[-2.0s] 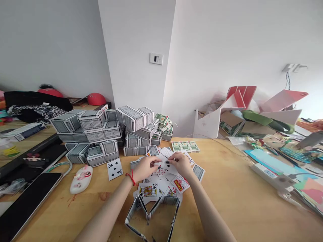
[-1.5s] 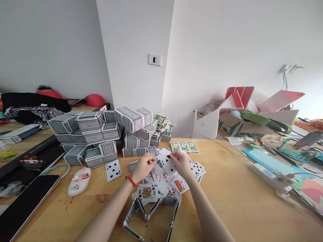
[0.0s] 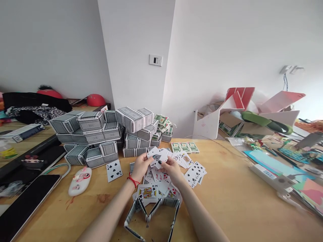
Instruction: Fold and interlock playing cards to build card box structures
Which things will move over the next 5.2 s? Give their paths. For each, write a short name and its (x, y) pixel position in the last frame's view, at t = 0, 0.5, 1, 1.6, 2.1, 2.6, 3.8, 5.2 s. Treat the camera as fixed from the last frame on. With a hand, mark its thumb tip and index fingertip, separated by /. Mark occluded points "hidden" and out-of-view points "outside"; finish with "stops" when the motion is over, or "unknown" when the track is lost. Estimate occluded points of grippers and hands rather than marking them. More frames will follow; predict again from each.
pair of spade playing cards: (159, 157) (159, 160) (159, 161) (160, 162) (159, 165) (159, 165) (158, 165) (160, 168)
left hand: (155, 159)/(156, 156) (155, 160)/(156, 158) (155, 162)/(157, 162) (152, 160)/(154, 163) (155, 164)/(157, 162) (157, 164)/(158, 163) (151, 159)/(152, 163) (157, 162)/(157, 169)
right hand: (162, 161)/(160, 159) (163, 161)/(164, 166) (163, 161)/(167, 167) (163, 163)/(165, 167) (163, 165)/(162, 167) (163, 167)/(161, 167) (159, 166)/(164, 172) (160, 168)/(165, 173)

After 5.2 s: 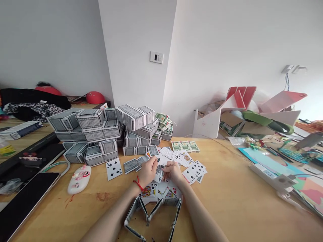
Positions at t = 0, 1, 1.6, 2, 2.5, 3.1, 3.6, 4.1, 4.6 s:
pair of spade playing cards: (160, 167) (158, 166) (157, 167) (157, 167) (158, 168) (158, 173) (158, 170) (159, 168) (158, 161)
left hand: (158, 161)/(157, 168) (153, 160)/(156, 160) (153, 161)/(155, 160) (153, 161)/(157, 160) (154, 162)/(159, 160) (154, 165)/(157, 168) (159, 162)/(158, 166) (157, 159)/(158, 164) (155, 160)/(155, 162)
right hand: (160, 166)/(165, 172) (161, 161)/(161, 163) (160, 162)/(161, 166) (162, 162)/(161, 163) (164, 163)/(164, 162) (160, 163)/(161, 167) (162, 161)/(161, 166) (164, 160)/(163, 163) (163, 162)/(163, 162)

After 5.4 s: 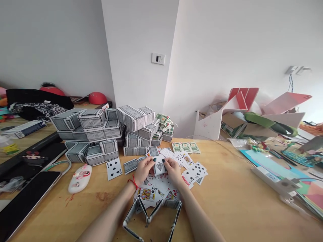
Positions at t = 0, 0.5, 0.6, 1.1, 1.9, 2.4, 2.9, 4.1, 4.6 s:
left hand: (155, 161)/(158, 162) (154, 162)/(158, 161) (153, 162)/(158, 162) (155, 165)/(159, 166) (155, 159)/(156, 162) (152, 158)/(155, 157) (156, 160)/(155, 161) (160, 172)/(157, 173) (156, 174)/(154, 175)
right hand: (164, 160)/(162, 163) (163, 163)/(163, 161) (163, 164)/(164, 163) (160, 162)/(160, 167) (157, 164)/(159, 160) (163, 160)/(157, 163) (162, 161)/(156, 163) unknown

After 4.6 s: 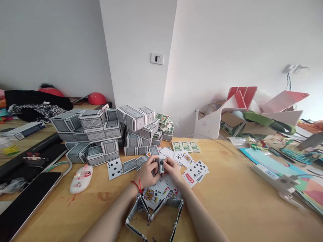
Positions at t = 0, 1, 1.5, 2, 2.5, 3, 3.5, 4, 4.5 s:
left hand: (157, 173)/(155, 174) (158, 172)/(159, 172) (159, 174)/(160, 173) (159, 174)/(162, 170) (161, 174)/(165, 168) (158, 161)/(161, 164) (160, 169)/(163, 160) (163, 175)/(163, 161) (163, 173)/(161, 159)
right hand: (162, 162)/(164, 166) (158, 164)/(163, 167) (160, 163)/(159, 161) (159, 164)/(159, 163) (160, 166)/(159, 163) (159, 169)/(160, 158) (162, 170)/(163, 153) (163, 170)/(160, 152) (165, 169)/(164, 148)

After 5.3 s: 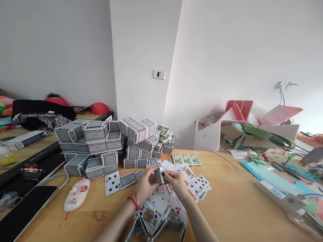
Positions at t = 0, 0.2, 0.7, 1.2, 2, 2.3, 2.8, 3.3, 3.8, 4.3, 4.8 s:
pair of spade playing cards: (159, 175) (159, 177) (158, 181) (159, 182) (158, 183) (129, 172) (131, 177) (133, 178) (126, 179) stops
heart-shaped card frame: (155, 231) (155, 231) (155, 231) (155, 231) (155, 231) (155, 231) (155, 231) (155, 231) outside outside outside
left hand: (158, 183)/(159, 170) (155, 184)/(159, 170) (154, 188)/(161, 173) (156, 190)/(161, 173) (155, 178)/(155, 180) (130, 168)/(128, 179) (136, 174)/(136, 175) (140, 177)/(141, 173) outside/(163, 230) outside outside
right hand: (163, 173)/(159, 174) (163, 174)/(162, 180) (163, 179)/(161, 184) (163, 181)/(163, 185) (158, 185)/(158, 188) (168, 182)/(169, 181) (172, 191)/(174, 178) (179, 177)/(181, 182) (177, 189)/(172, 187) (149, 229)/(139, 214) (159, 221)/(152, 207)

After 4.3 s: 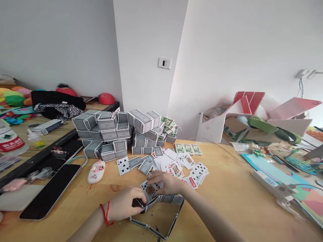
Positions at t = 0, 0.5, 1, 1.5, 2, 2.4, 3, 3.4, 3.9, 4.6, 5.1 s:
heart-shaped card frame: (158, 214) (158, 214) (166, 206) (166, 206) (166, 206) (166, 206) (166, 206) (166, 206) (166, 206) (168, 209) (168, 208)
pile of loose playing cards: (175, 173) (176, 172) (187, 181) (193, 184) (190, 177) (199, 181) (206, 184) (203, 184) (201, 185) (202, 181) (202, 181)
folded gray-backed card piece: hidden (152, 178) (159, 179) (158, 176) (140, 166) hidden hidden hidden hidden (141, 166) (141, 166)
left hand: (140, 210)/(146, 210) (140, 210)/(145, 211) (155, 182)/(158, 181) (157, 182)/(159, 174) (141, 162)/(142, 160) (149, 170)/(154, 166) (159, 175)/(163, 165) (167, 174)/(171, 166) (161, 160)/(163, 161) (149, 201)/(153, 177) (147, 193)/(156, 179)
right hand: (153, 199)/(146, 188) (161, 194)/(156, 184) (191, 199)/(183, 189) (198, 189)/(192, 186) (156, 167)/(155, 155) (172, 176)/(169, 165) (206, 186)/(211, 173) (197, 185)/(201, 175) (212, 162)/(213, 159) (182, 198)/(178, 180) (169, 167)/(163, 164)

